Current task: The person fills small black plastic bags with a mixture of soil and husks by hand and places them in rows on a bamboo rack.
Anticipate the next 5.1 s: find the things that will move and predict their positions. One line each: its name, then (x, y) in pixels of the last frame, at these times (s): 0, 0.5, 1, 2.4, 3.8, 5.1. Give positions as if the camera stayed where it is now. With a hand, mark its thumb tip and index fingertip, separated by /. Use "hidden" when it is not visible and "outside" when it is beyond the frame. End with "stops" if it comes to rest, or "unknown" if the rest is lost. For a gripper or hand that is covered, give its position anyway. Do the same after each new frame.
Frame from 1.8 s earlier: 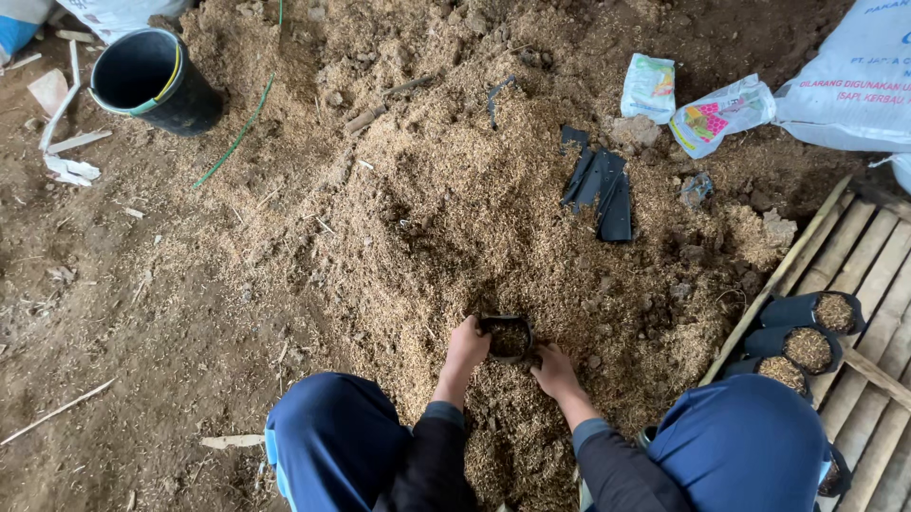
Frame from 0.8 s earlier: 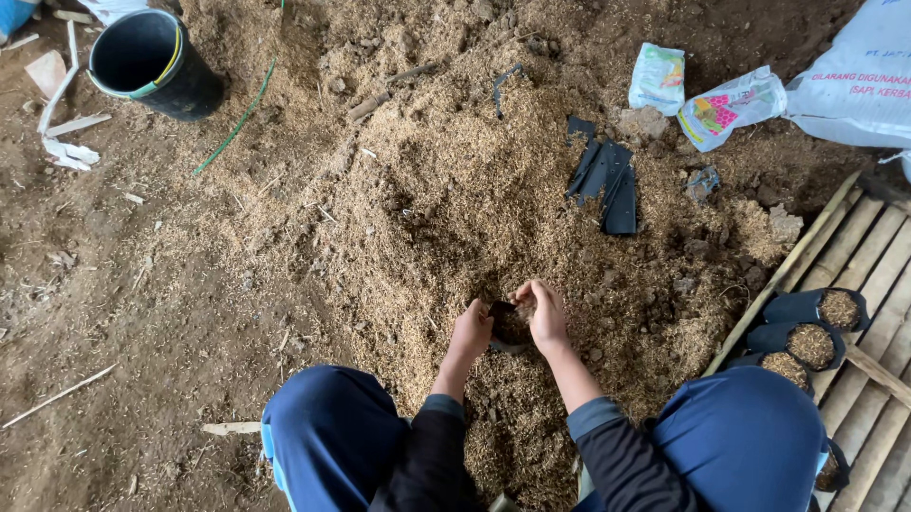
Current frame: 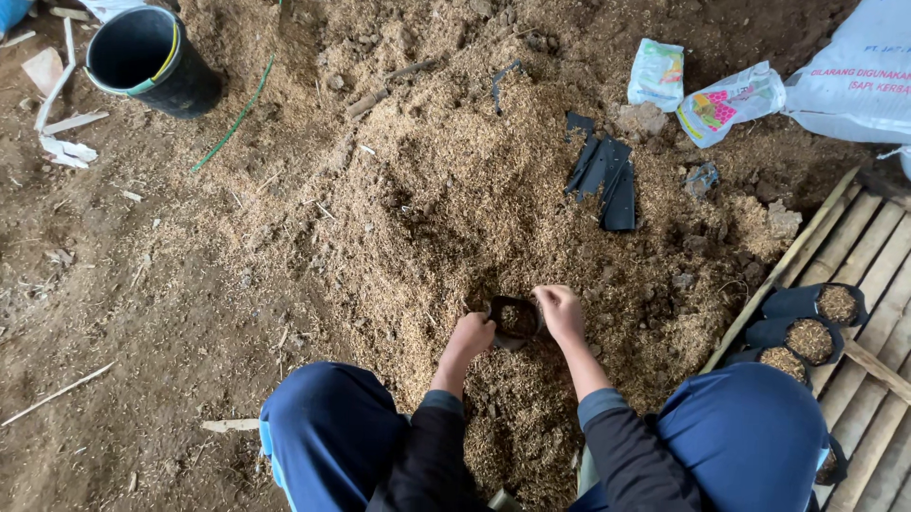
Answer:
right hand: (533, 291)/(534, 291) (532, 335)/(533, 338) (574, 268)/(556, 294) (530, 310)/(532, 310) (579, 290)/(569, 304) (515, 287)/(507, 292)

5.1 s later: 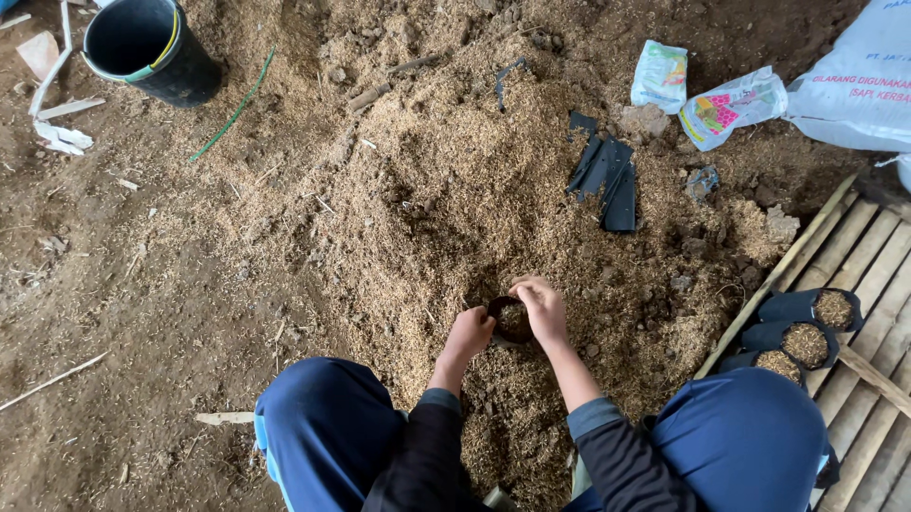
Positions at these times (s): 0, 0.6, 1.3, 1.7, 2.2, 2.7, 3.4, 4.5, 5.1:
right hand: (518, 286)/(510, 291) (529, 314)/(531, 312) (520, 358)/(524, 341) (548, 309)/(543, 317) (540, 267)/(535, 286) (529, 277)/(519, 293) (526, 320)/(527, 315) (517, 366)/(523, 350) (563, 273)/(555, 295)

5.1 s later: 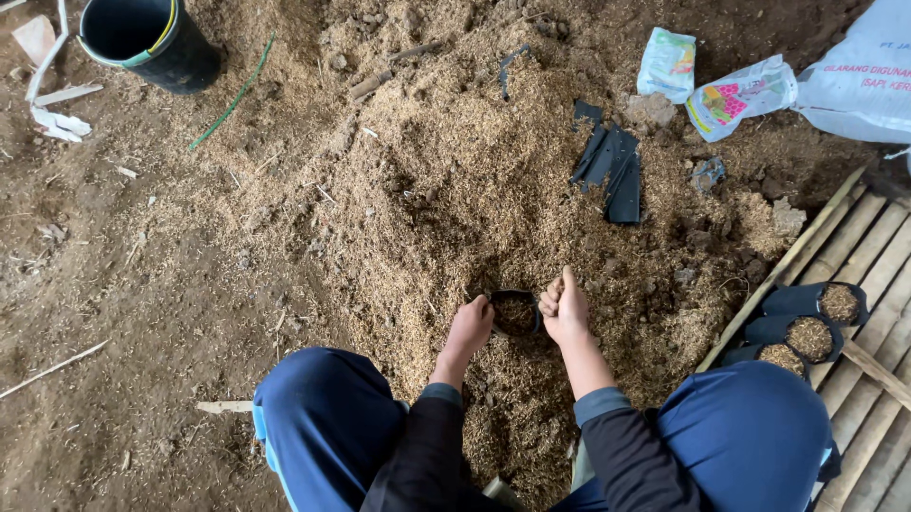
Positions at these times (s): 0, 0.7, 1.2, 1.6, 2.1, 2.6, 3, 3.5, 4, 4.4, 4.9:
right hand: (566, 264)/(557, 287) (532, 269)/(520, 284) (522, 289)/(528, 283) (538, 311)/(538, 306) (547, 315)/(542, 303) (516, 354)/(524, 340) (568, 291)/(565, 309) (549, 257)/(542, 283) (522, 266)/(515, 288) (511, 286)/(514, 292) (531, 313)/(534, 317)

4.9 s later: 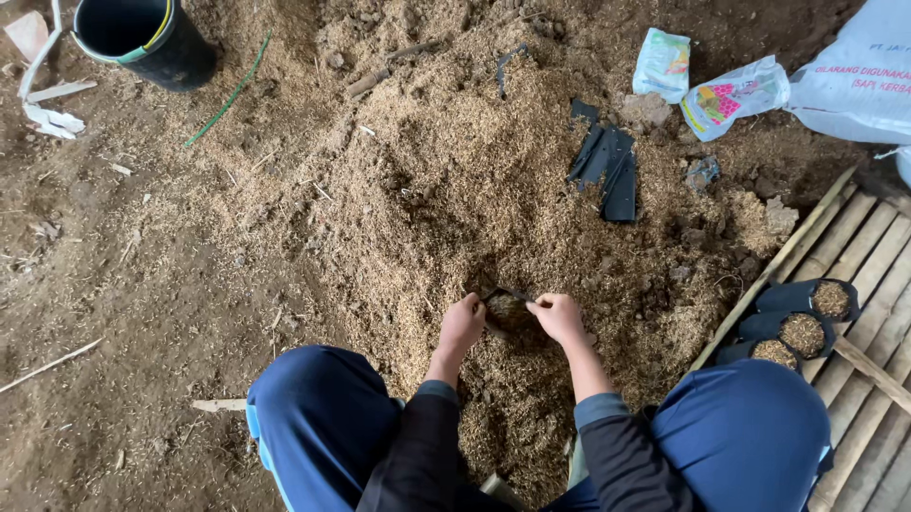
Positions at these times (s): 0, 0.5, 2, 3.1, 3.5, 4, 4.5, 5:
right hand: (528, 310)/(531, 314) (528, 302)/(531, 302) (546, 250)/(536, 275) (511, 346)/(519, 322) (556, 288)/(554, 306) (540, 256)/(528, 272) (535, 261)/(525, 275) (502, 320)/(496, 308)

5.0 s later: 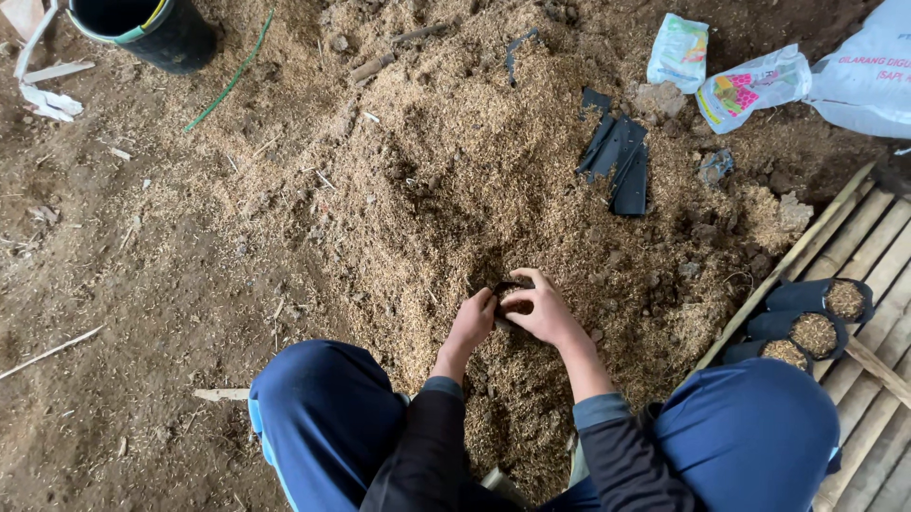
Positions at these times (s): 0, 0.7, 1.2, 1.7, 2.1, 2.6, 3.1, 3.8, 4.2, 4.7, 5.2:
right hand: (509, 316)/(503, 304) (541, 306)/(541, 310) (543, 304)/(544, 305) (536, 304)/(540, 303) (543, 302)/(544, 301) (542, 304)/(545, 301) (541, 300)/(545, 294) (511, 312)/(506, 305) (528, 315)/(550, 307) (540, 319)/(547, 315) (544, 300)/(548, 300)

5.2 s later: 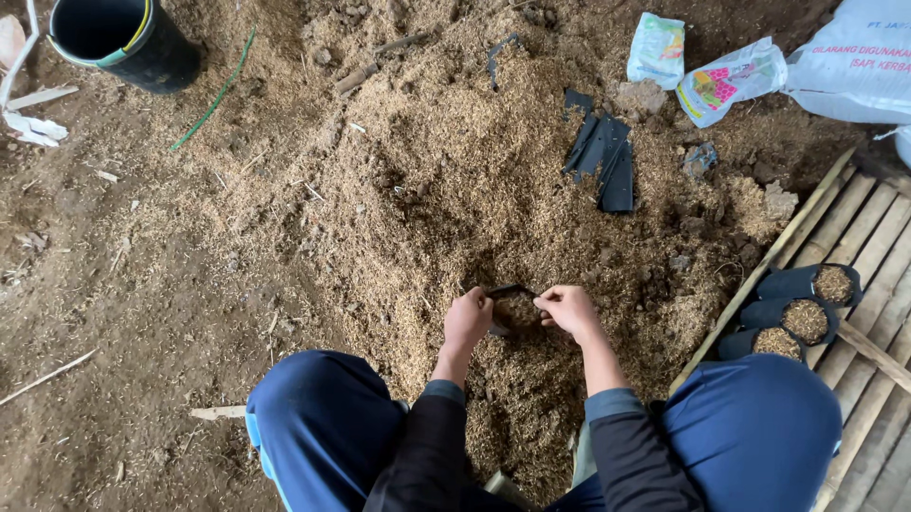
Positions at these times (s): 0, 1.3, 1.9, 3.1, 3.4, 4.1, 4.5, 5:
black plastic planting bag with soil: (514, 310) (581, 315) (877, 372) (823, 397) (832, 400) (815, 404) (815, 404) hidden
left hand: (491, 303)/(487, 309) (553, 304)/(547, 309) (842, 344)/(834, 345) (793, 371)/(793, 368) (802, 372)/(802, 365) (656, 302)/(652, 301) (488, 276)/(485, 268) (490, 272)/(484, 264)
right hand: (536, 300)/(541, 300) (615, 319)/(612, 325) outside (861, 412)/(857, 415) (867, 415)/(865, 422) (884, 385)/(881, 389) (633, 253)/(628, 250) (619, 207)/(614, 207)

